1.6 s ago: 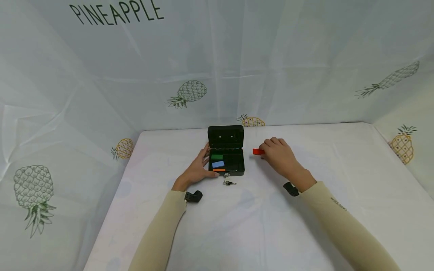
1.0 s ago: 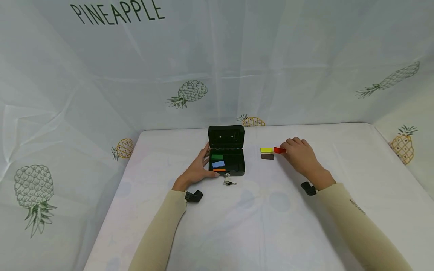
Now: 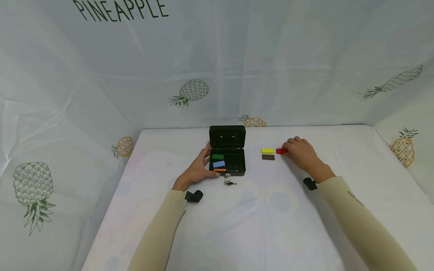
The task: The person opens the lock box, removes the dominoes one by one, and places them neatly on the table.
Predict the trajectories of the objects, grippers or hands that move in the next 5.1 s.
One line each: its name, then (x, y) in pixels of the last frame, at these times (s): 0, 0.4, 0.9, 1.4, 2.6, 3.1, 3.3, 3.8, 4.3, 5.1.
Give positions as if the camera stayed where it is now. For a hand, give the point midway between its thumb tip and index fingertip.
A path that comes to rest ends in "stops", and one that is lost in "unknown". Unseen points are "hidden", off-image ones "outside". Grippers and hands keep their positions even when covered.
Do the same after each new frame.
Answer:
orange domino: (220, 170) (220, 170) (220, 170) (220, 170) (220, 170) (220, 170) (220, 170) (219, 169) (219, 169) (237, 159)
right hand: (289, 153) (289, 152) (277, 153) (250, 160) (223, 169) (224, 170) (224, 171) (222, 168) (223, 170) (242, 161)

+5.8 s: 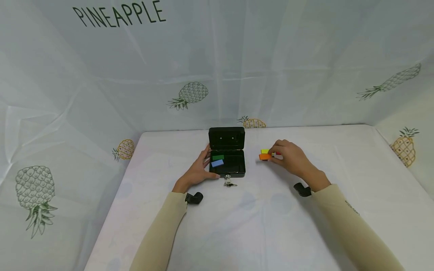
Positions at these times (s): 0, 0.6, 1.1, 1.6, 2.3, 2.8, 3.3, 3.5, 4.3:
orange domino: (265, 157) (283, 157) stops
right hand: (273, 160) (292, 160) (292, 161) (285, 160) (246, 162) (224, 165) stops

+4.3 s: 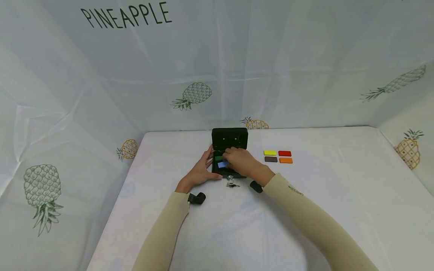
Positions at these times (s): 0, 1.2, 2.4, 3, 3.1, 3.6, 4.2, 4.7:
blue domino: (224, 164) (265, 160) (271, 166) stops
right hand: (226, 165) (271, 162) (275, 169) (255, 167) (250, 167) (232, 161) (223, 163) (227, 165)

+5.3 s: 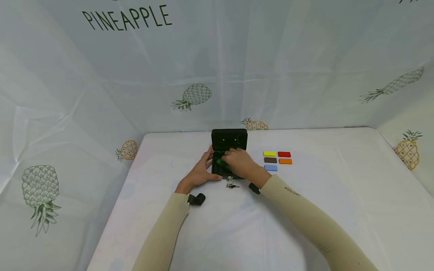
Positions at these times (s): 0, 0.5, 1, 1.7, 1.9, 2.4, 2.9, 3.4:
green domino: (222, 162) (222, 163) (224, 163) (248, 158) (257, 158) (276, 161) (287, 166) (287, 168)
right hand: (225, 164) (225, 165) (227, 164) (254, 161) (263, 160) (284, 165) (295, 170) (295, 172)

